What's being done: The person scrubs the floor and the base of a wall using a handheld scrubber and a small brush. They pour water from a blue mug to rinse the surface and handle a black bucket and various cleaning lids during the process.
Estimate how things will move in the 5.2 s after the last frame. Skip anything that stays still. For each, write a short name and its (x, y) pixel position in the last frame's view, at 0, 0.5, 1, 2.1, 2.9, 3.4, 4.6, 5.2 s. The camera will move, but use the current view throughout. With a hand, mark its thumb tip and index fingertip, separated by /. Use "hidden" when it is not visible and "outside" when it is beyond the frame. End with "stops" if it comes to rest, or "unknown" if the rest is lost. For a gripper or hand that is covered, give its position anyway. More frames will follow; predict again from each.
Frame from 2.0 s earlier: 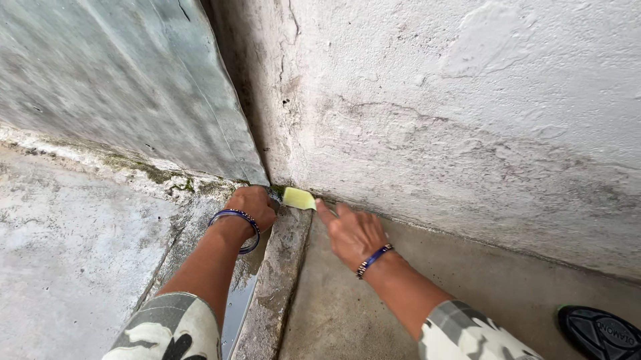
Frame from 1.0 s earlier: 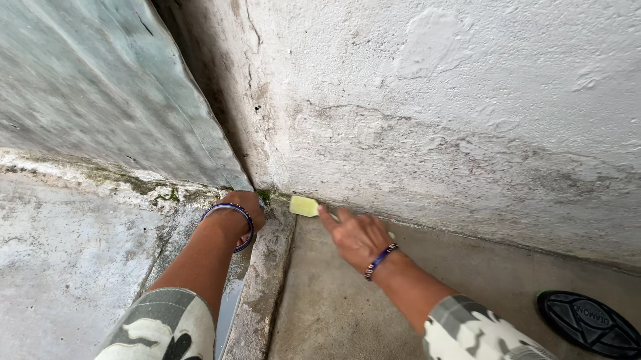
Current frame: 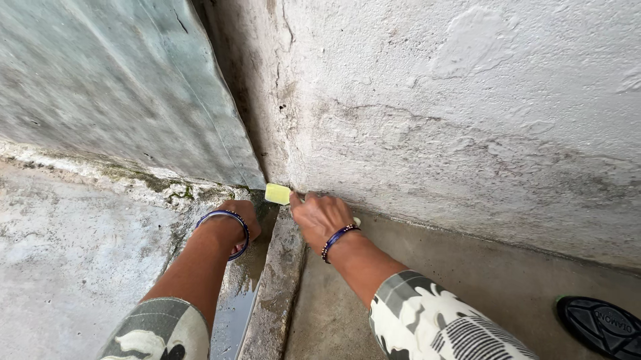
small pale-green long-handled brush: (284, 196) (316, 208) (368, 216) (469, 296) stops
black oval scrubber with green bristles: (603, 327) (603, 327) (603, 327) (625, 312) (576, 315) (576, 315) (576, 315) (545, 305)
blue plastic mug: hidden hidden hidden outside (623, 341) (404, 300) (392, 248) (389, 256)
left hand: (248, 226)/(243, 230) (258, 224)/(255, 228) (276, 220)/(272, 225) (585, 329)/(615, 281) (436, 240)/(421, 233) (293, 207)/(297, 199) (329, 228)/(324, 239) (384, 206)/(391, 198)
right hand: (322, 207)/(300, 187) (361, 227)/(332, 204) (403, 240)/(380, 212) outside (593, 285)/(578, 271) (377, 252)/(343, 245) (394, 294)/(384, 275) (539, 317)/(514, 264)

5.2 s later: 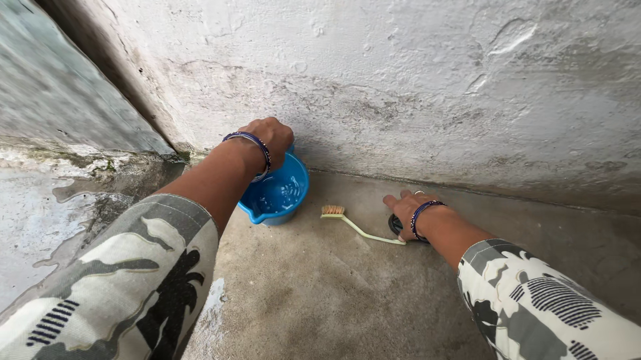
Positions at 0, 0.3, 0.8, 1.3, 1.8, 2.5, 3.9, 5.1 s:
black oval scrubber with green bristles: (403, 226) (405, 213) (355, 171) (217, 207) (185, 239) (200, 169) (144, 222) (145, 217)
blue plastic mug: (274, 190) (285, 203) (275, 181) (295, 184) (276, 185) stops
left hand: (271, 154)/(280, 149) (301, 164)/(310, 161) (350, 169)/(336, 147) (228, 234)/(231, 179) (202, 264)/(203, 241) (218, 185)/(220, 158) (155, 233)/(162, 208) (155, 229)/(167, 205)
right hand: (404, 239)/(390, 204) (396, 234)/(394, 201) (358, 134)/(369, 166) (230, 170)/(247, 171) (198, 232)/(197, 216) (204, 185)/(209, 168) (205, 219)/(215, 216) (199, 218)/(197, 189)

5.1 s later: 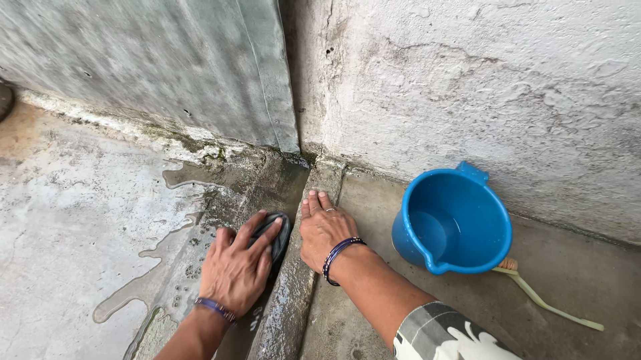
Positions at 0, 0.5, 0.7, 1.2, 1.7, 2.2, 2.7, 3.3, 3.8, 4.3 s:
black oval scrubber with green bristles: (268, 238) (267, 235) (285, 186) (243, 292) (249, 269) (284, 170) (282, 206) (275, 220) (253, 254) (260, 199)
left hand: (270, 249)/(282, 219) (275, 250)/(281, 214) (294, 202)/(293, 173) (249, 326)/(257, 279) (256, 292)/(265, 250) (295, 180)/(286, 157) (288, 221)/(287, 193) (282, 236)/(282, 207) (265, 272)/(270, 234) (272, 219)/(271, 183)

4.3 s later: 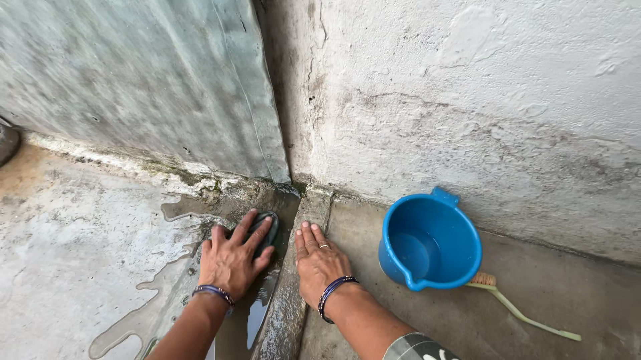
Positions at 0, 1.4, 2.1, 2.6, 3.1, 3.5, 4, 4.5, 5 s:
small pale-green long-handled brush: (515, 310) (515, 310) (515, 310) (515, 310) (487, 300) (438, 234) (354, 218) (261, 217) (305, 213)
black oval scrubber with green bristles: (260, 234) (359, 319) stops
blue plastic mug: (429, 242) (386, 269) (363, 291) (495, 286) (604, 259) (585, 284) stops
left hand: (272, 253)/(271, 219) (320, 230)/(321, 225) (304, 257)/(305, 244) (382, 266)/(403, 255) (489, 299)/(491, 273) (448, 235)/(454, 227) (346, 195)/(325, 184) (263, 224)/(255, 201) (285, 215)/(291, 207)
right hand: (311, 267)/(301, 232) (368, 260)/(368, 238) (353, 299)/(352, 283) (531, 316)/(545, 292) (606, 291)/(605, 286) (543, 265)/(534, 250) (404, 246)/(405, 247) (282, 236)/(300, 259) (294, 218)/(304, 225)

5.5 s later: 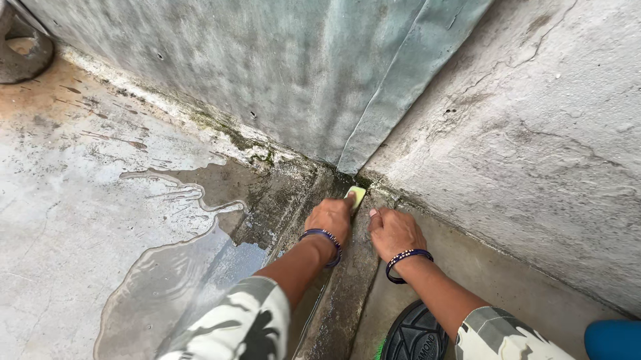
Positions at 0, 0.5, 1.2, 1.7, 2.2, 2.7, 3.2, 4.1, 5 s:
small pale-green long-handled brush: (353, 199) (339, 187) (342, 188) (331, 179) (333, 185) (325, 182) (329, 191) (340, 229) (354, 199)
left hand: (343, 209)/(353, 200) (325, 205)/(345, 184) (331, 184)/(318, 186) (328, 179)/(320, 183) (329, 189)/(321, 189) (320, 194)/(311, 195) (324, 198)/(315, 189) (336, 242)/(326, 236) (361, 223)/(350, 213)
right hand: (370, 213)/(374, 227) (371, 215)/(375, 229) (369, 216)/(376, 230) (375, 216)/(384, 234) (385, 218)/(393, 232) (390, 220)/(395, 233) (392, 220)/(398, 233) (386, 222)/(394, 231) (361, 229)/(353, 235)

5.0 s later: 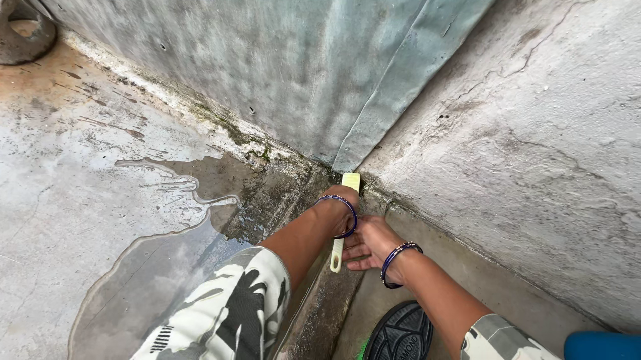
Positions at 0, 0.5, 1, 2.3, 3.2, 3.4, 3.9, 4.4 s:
small pale-green long-handled brush: (348, 195) (376, 200) (379, 205) (307, 266) (321, 255) (282, 308) (296, 238) (278, 246)
left hand: (353, 221)/(343, 211) (322, 202)/(319, 203) (327, 200)/(317, 195) (275, 226)/(271, 232) (252, 243)/(249, 247) (250, 246)/(247, 249) (239, 244)/(237, 249) (235, 245)/(233, 251)
right hand: (353, 226)/(345, 231) (388, 212)/(396, 228) (396, 217)/(405, 233) (315, 239)/(324, 243) (324, 239)/(333, 246) (296, 283)/(304, 290) (309, 230)/(313, 240) (292, 239)/(294, 241)

